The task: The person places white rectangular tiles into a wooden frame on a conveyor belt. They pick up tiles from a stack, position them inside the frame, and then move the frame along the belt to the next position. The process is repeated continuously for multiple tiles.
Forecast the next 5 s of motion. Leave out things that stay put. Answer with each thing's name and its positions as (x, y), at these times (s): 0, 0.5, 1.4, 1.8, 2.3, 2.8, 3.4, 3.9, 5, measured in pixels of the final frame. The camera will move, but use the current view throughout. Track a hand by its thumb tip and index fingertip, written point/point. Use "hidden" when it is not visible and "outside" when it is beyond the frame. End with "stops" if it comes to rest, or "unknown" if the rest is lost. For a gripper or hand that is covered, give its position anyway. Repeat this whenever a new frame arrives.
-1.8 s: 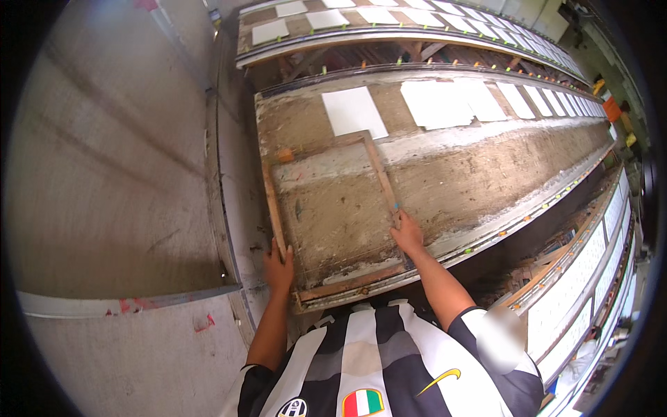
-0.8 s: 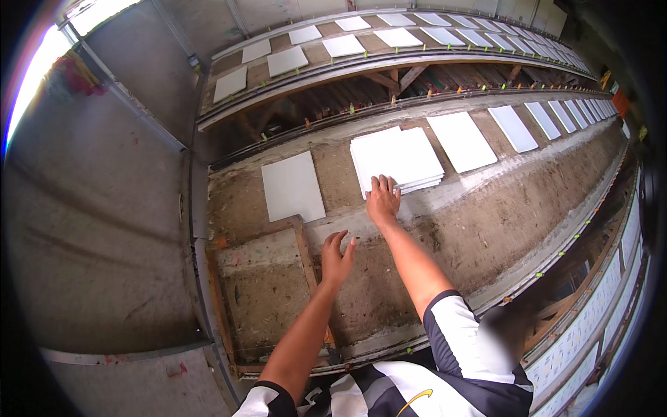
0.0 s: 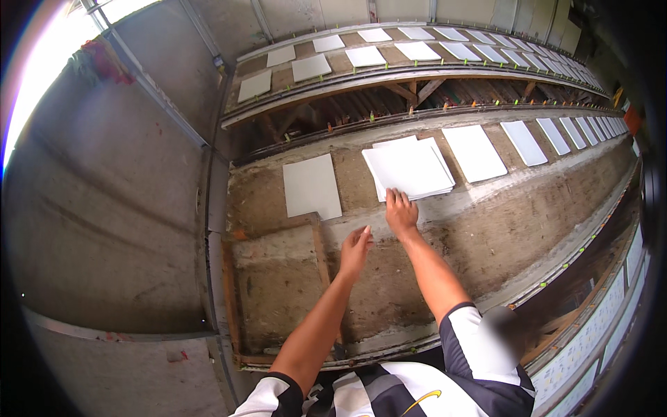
white rectangular tile: (404, 170) (349, 254) (270, 297) stops
left hand: (367, 229)/(365, 227) (328, 255)/(331, 248) (250, 300)/(237, 293) (261, 310)/(252, 297) (273, 312)/(265, 297) (278, 315)/(271, 298) (284, 297)/(276, 281) stops
right hand: (391, 200)/(390, 190) (367, 256)/(385, 219) (292, 287)/(308, 264) (288, 290)/(305, 266) (286, 291)/(303, 268) (288, 293)/(300, 275) (291, 296)/(299, 278) unknown

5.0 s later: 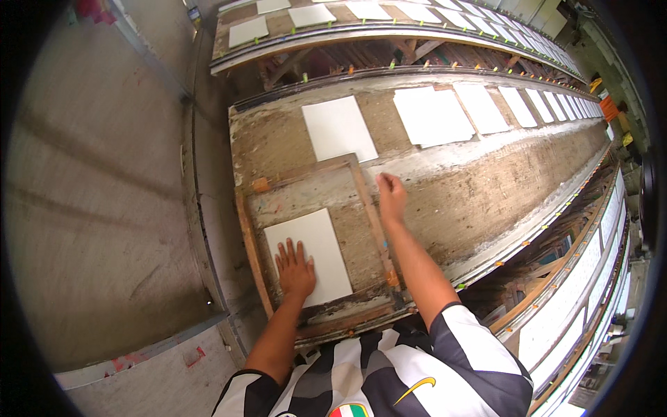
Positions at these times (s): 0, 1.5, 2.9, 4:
stack of white tiles: (435, 116) (463, 89) (478, 99) (478, 99)
left hand: (310, 260)/(298, 242) (420, 170)/(412, 174) (380, 198)/(368, 192) (259, 275)/(253, 277)
right hand: (377, 177)/(381, 175) (455, 104)/(453, 114) (383, 218)/(385, 216) (378, 241)/(388, 217)

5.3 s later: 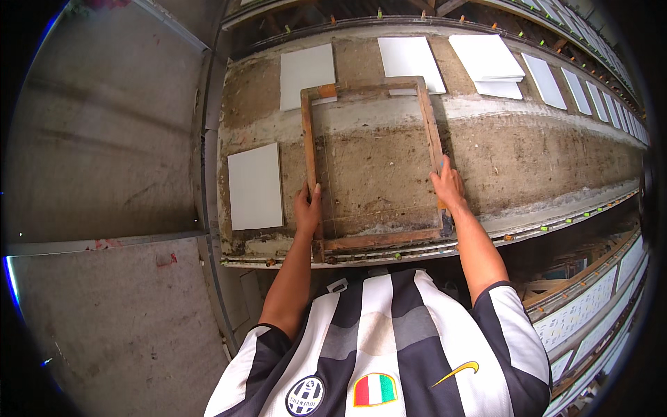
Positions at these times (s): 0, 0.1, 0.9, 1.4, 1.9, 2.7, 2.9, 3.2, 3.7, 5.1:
white rectangular tile: hidden hidden hidden hidden hidden hidden hidden (487, 56) (475, 77) (374, 167)
left hand: (319, 186)/(307, 180) (321, 186)/(308, 180) (323, 190)/(308, 183) (318, 193)/(305, 186) (344, 173)/(328, 165) (462, 125)/(448, 118) (457, 127)/(442, 119) (456, 126)/(441, 119) (485, 128)/(467, 99) (344, 183)/(334, 177)
right hand: (434, 174)/(446, 156) (434, 174)/(447, 157) (435, 178)/(449, 160) (432, 180)/(445, 161) (436, 173)/(449, 163) (463, 87)/(478, 72) (463, 83)/(475, 72) (472, 80)/(477, 73) (481, 91)/(487, 84) (387, 163)/(409, 141)

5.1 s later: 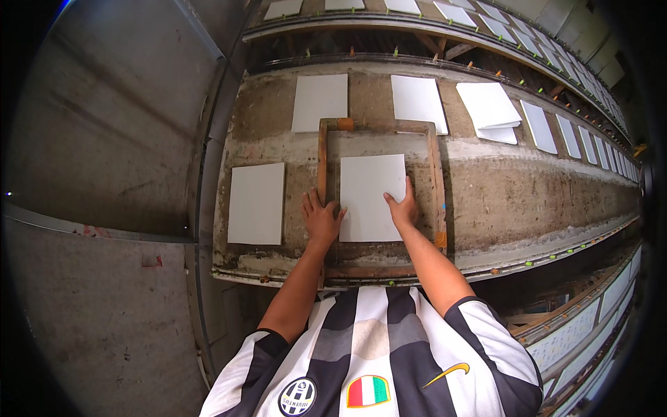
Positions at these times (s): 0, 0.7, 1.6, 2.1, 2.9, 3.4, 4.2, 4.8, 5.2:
left hand: (343, 210)/(334, 203) (342, 214)/(331, 212) (342, 215)/(330, 213) (360, 207)/(353, 186) (371, 205)/(362, 185) (369, 204)/(360, 184) (369, 200)/(357, 182) (459, 180)/(452, 157) (487, 161)/(479, 139)
right hand: (386, 195)/(408, 177) (383, 199)/(407, 182) (381, 203)/(406, 189) (380, 204)/(389, 186) (375, 180)/(389, 161) (377, 207)/(391, 185) (393, 215)/(399, 195) (487, 141)/(493, 130) (488, 131)/(483, 117)

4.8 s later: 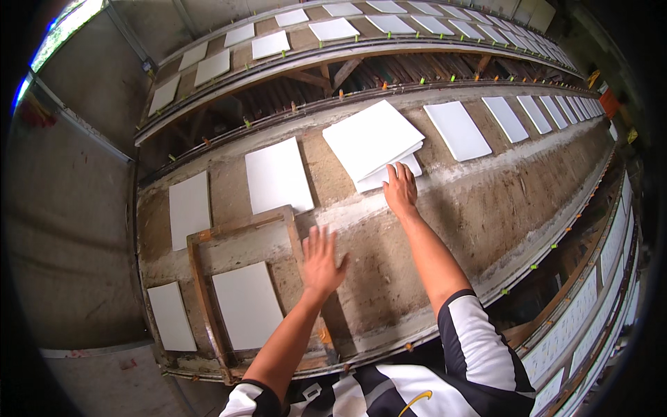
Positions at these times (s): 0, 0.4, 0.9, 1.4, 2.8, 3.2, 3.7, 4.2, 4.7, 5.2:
wooden frame: (254, 295) (254, 295) (254, 295) (254, 295) (261, 293) (262, 288) (323, 268) (362, 260) (365, 267) (371, 266)
stack of white tiles: (373, 139) (373, 136) (369, 119) stops
left hand: (346, 253)/(331, 230) (390, 208)/(373, 184) (392, 209)/(372, 185) (381, 210)/(375, 192) (220, 310)/(213, 304) (218, 304)/(211, 296) (270, 289)/(257, 279) (307, 288)/(289, 280) (312, 297)/(295, 288) (319, 295)/(301, 286)
right hand: (384, 182)/(389, 166) (385, 167)/(373, 153) (371, 149)/(362, 135) (373, 182)/(372, 164) (326, 301)/(338, 275) (338, 290)/(353, 261) (401, 264)/(413, 237) (421, 254)/(430, 230) (423, 261)/(432, 236) (429, 261)/(438, 235)

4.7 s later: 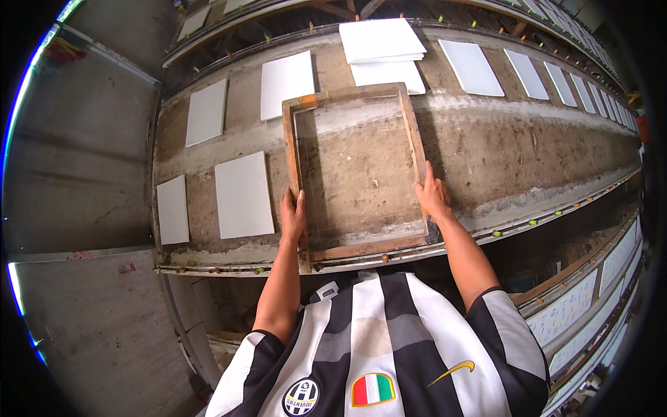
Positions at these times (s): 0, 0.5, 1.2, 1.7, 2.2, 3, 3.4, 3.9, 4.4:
white rectangular tile: hidden hidden hidden hidden (381, 43) (386, 50) (348, 108) (362, 161) (360, 172)
left hand: (302, 193)/(289, 185) (309, 192)/(295, 183) (310, 194)/(298, 186) (344, 119)/(327, 110) (391, 93)/(368, 82) (342, 80)/(324, 72) (318, 115)/(321, 119) (319, 182)/(308, 169) (328, 195)/(318, 191)
right hand: (418, 182)/(430, 159) (424, 183)/(437, 160) (422, 186)/(437, 164) (414, 113)/(427, 106) (412, 60)/(430, 61) (433, 41)/(436, 40) (393, 85)/(394, 79) (389, 158)/(397, 143) (384, 167)/(395, 154)

